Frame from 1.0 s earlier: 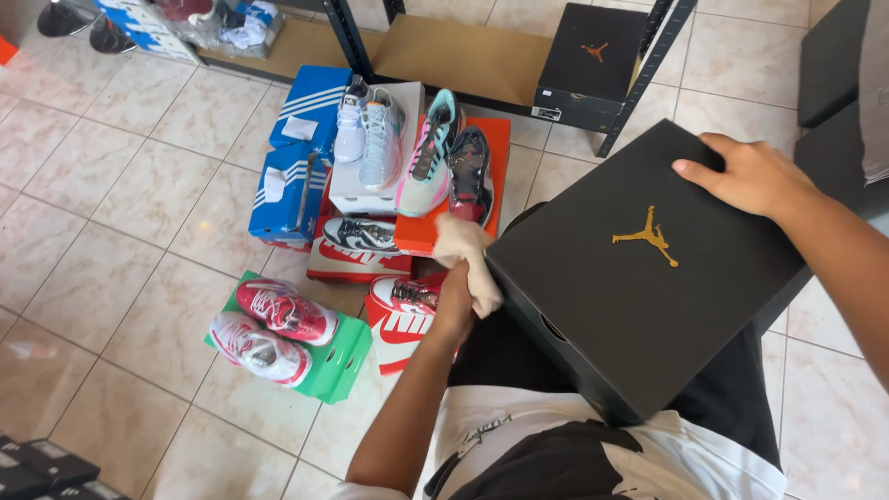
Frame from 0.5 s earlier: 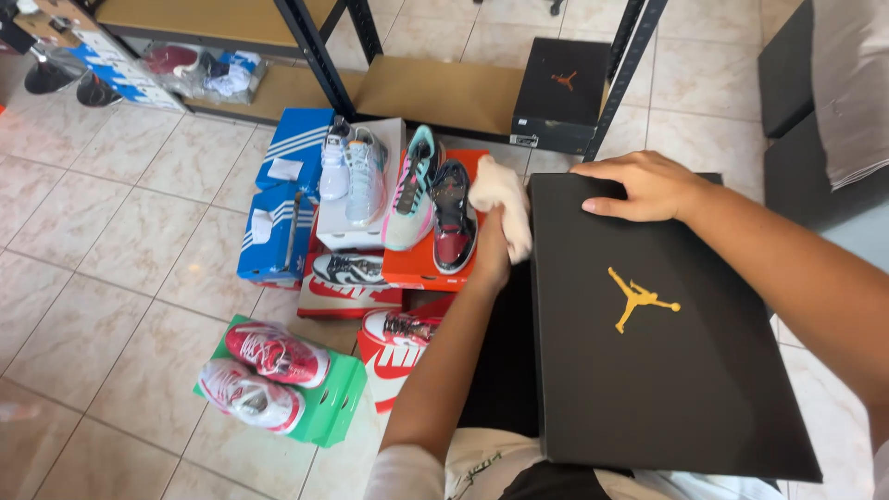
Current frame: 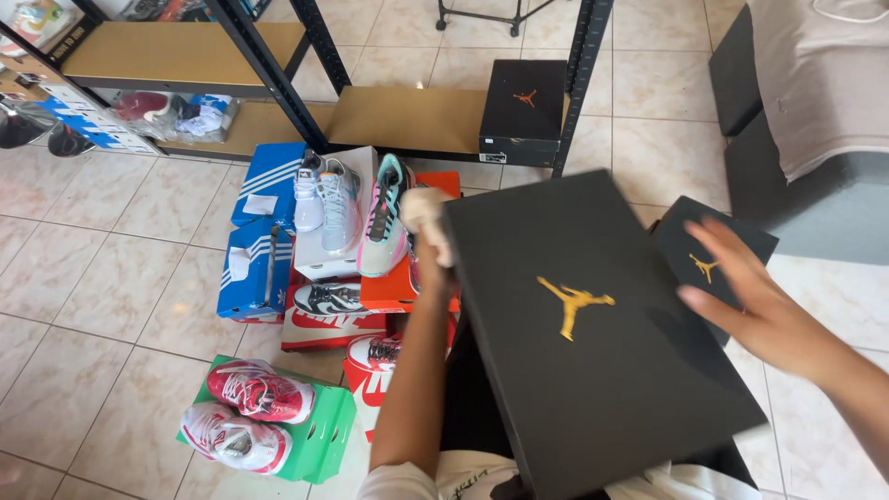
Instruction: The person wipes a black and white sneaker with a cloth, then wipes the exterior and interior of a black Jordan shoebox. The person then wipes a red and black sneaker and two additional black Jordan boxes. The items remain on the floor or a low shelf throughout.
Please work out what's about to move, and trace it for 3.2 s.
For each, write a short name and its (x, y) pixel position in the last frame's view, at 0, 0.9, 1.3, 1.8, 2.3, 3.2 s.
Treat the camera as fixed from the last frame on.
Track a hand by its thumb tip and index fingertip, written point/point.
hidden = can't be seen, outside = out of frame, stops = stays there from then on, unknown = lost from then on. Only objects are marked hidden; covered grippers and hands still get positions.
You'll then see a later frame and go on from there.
black Jordan shoebox with gold logo: (590, 331) (597, 298) (578, 314) (577, 305) (573, 301) (581, 302)
beige cloth: (426, 218) (365, 368) (401, 333) (581, 389) (479, 373) (391, 314)
left hand: (422, 226)/(443, 227) (389, 380)/(396, 374) (403, 357)/(413, 328) (597, 407)/(613, 403) (511, 394)/(511, 396) (397, 310)/(393, 297)
right hand: (681, 295)/(682, 234) (702, 252)/(676, 219) (666, 289)/(662, 235) (613, 242)/(621, 221) (619, 246)/(628, 221) (625, 250)/(636, 220)

